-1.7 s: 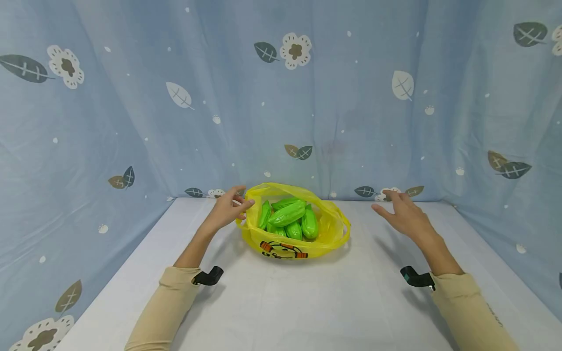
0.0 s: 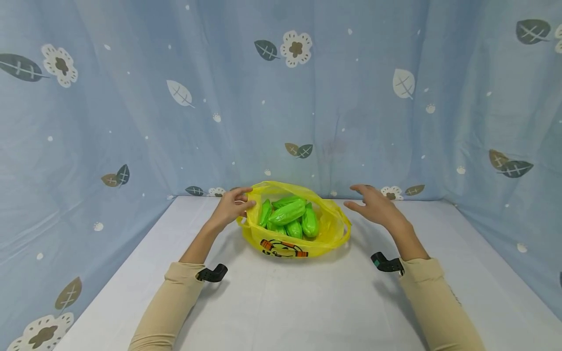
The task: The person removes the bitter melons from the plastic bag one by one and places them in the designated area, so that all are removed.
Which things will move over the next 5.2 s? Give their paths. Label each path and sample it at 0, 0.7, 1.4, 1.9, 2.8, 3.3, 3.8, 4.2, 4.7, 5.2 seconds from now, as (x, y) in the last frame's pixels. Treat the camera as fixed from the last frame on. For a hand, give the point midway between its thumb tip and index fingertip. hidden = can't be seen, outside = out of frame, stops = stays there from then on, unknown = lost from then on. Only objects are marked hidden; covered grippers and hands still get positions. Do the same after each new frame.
right hand: (348, 197) (336, 200) (322, 201) (313, 201) (299, 205) (292, 206) (288, 207) (284, 210) (282, 213) (282, 216)

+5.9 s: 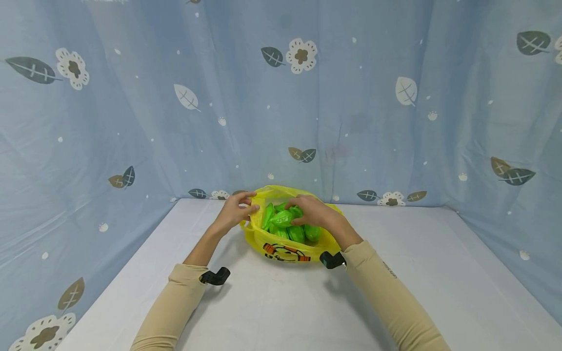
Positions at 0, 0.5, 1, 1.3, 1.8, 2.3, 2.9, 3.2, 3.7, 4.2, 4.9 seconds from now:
green bitter melon: (284, 217) (286, 215) (289, 214) (293, 213) (302, 211) (311, 207) (322, 206) (325, 205) (332, 202) (338, 202) (348, 203)
right hand: (285, 219) (287, 217) (289, 217) (292, 216) (301, 214) (311, 211) (323, 208) (325, 208) (334, 205) (339, 204) (348, 203)

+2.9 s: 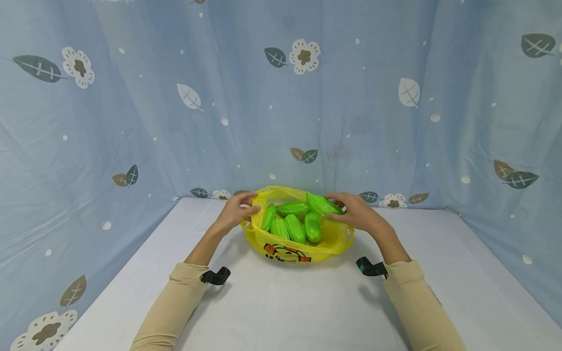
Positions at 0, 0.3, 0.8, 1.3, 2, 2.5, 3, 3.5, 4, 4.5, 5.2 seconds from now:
green bitter melon: (323, 207) (326, 206) (333, 203) (340, 203) (349, 204) (354, 206) (355, 209) (354, 213) (356, 215) stops
right hand: (324, 209) (326, 209) (335, 206) (341, 205) (349, 204) (355, 205) (357, 209) (356, 213) (357, 214) (360, 215) (362, 215)

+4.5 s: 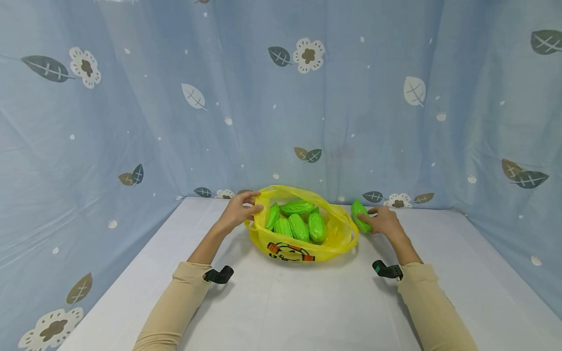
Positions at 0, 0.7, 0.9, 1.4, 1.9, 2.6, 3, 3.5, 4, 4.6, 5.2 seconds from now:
right hand: (364, 215) (366, 215) (366, 215) (366, 215) (367, 214) (369, 213) (371, 208) (368, 205) (365, 204) (361, 202) (356, 202)

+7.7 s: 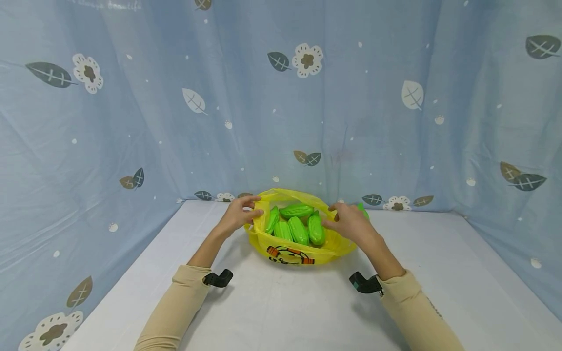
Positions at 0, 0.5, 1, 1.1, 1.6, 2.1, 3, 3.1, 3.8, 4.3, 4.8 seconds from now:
right hand: (325, 218) (320, 219) (317, 217) (316, 216) (315, 217) (312, 219) (310, 228) stops

